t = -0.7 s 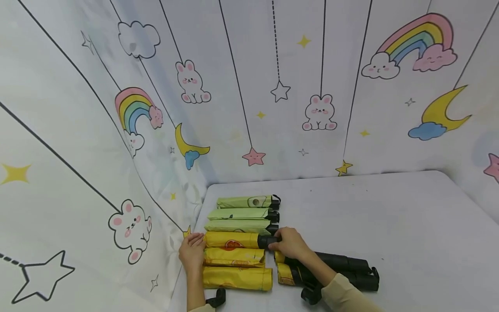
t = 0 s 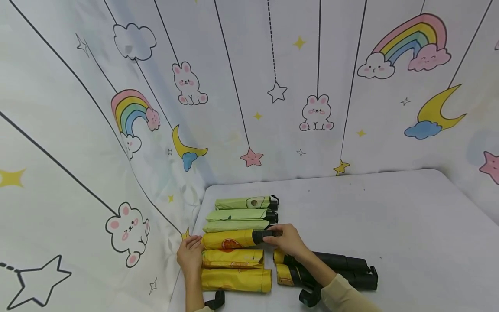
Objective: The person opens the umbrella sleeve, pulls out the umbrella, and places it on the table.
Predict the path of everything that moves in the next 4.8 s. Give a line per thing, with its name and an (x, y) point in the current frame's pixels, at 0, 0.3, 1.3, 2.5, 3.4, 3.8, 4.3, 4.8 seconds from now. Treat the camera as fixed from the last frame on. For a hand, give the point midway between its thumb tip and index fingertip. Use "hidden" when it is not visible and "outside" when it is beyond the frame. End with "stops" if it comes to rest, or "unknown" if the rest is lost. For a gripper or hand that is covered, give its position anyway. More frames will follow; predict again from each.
black umbrella with yellow tip: (262, 237) (261, 236) (264, 235) (268, 235) (272, 235) (273, 235) (276, 234) (279, 234)
right hand: (266, 237) (264, 235) (273, 232) (282, 231) (290, 230) (293, 230) (298, 229) (304, 229)

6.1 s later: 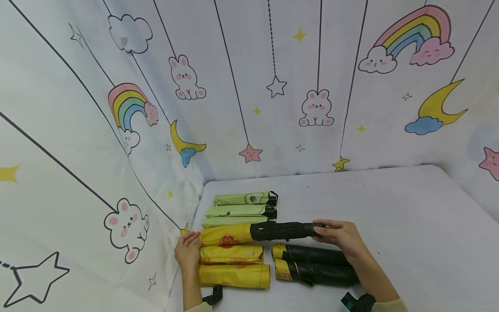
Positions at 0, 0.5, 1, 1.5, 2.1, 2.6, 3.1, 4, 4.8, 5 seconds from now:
black umbrella with yellow tip: (285, 231) (290, 229) (295, 229) (302, 234) (308, 238) (311, 240) stops
right hand: (317, 226) (324, 226) (334, 228) (341, 232) (346, 235) (346, 237) (345, 238) (336, 225) (314, 228) (309, 230)

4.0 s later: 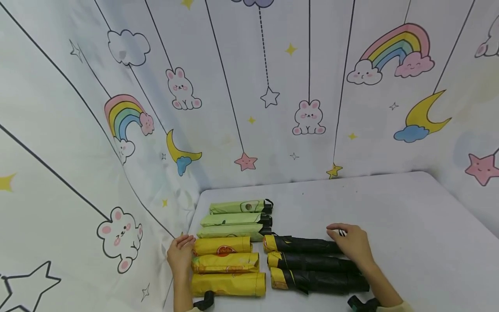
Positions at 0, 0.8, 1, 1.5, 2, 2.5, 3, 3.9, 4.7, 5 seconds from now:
left hand: (190, 239) (192, 238) (193, 238) (195, 234) (196, 232) (198, 229) (199, 226) (198, 228) stops
right hand: (330, 230) (309, 234) (304, 236) (294, 237) (285, 236) (278, 234) (272, 231) (268, 235) (270, 234) (264, 234)

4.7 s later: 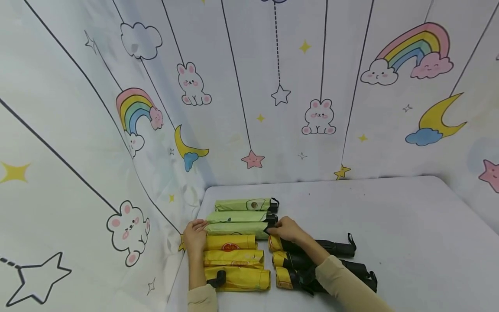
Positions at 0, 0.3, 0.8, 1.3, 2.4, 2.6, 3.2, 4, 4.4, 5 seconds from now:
black umbrella with red tip: (270, 230) (269, 229) (266, 224) (266, 222) (268, 222) (269, 222) (272, 222) (276, 222) (278, 222) (281, 222)
right hand: (275, 234) (270, 233) (266, 224) (267, 219) (274, 218) (277, 218) (282, 217) (290, 217) (294, 216) (299, 217)

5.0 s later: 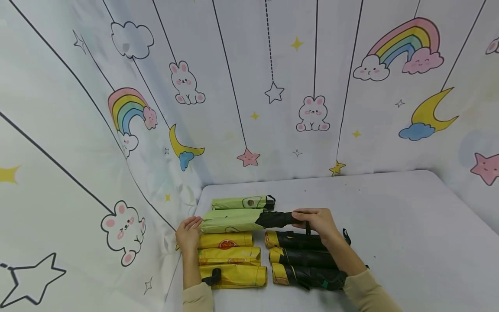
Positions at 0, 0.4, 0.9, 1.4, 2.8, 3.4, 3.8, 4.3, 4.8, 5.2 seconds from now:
black umbrella with red tip: (277, 218) (279, 220) (282, 219) (286, 219) (299, 223) (306, 225) stops
right hand: (295, 214) (297, 214) (303, 214) (313, 214) (336, 218) (342, 220) (343, 223) (341, 224) (324, 215) (305, 211)

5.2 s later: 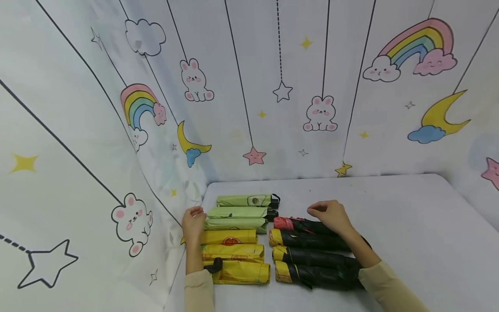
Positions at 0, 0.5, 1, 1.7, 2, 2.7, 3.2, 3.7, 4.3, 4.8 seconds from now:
black folding umbrella: (272, 213) (272, 213) (272, 213) (272, 214) (272, 213) (270, 207) stops
right hand: (310, 211) (292, 209) (280, 210) (274, 216) (273, 216) (270, 209) (265, 205) (266, 204) (273, 204) (277, 203)

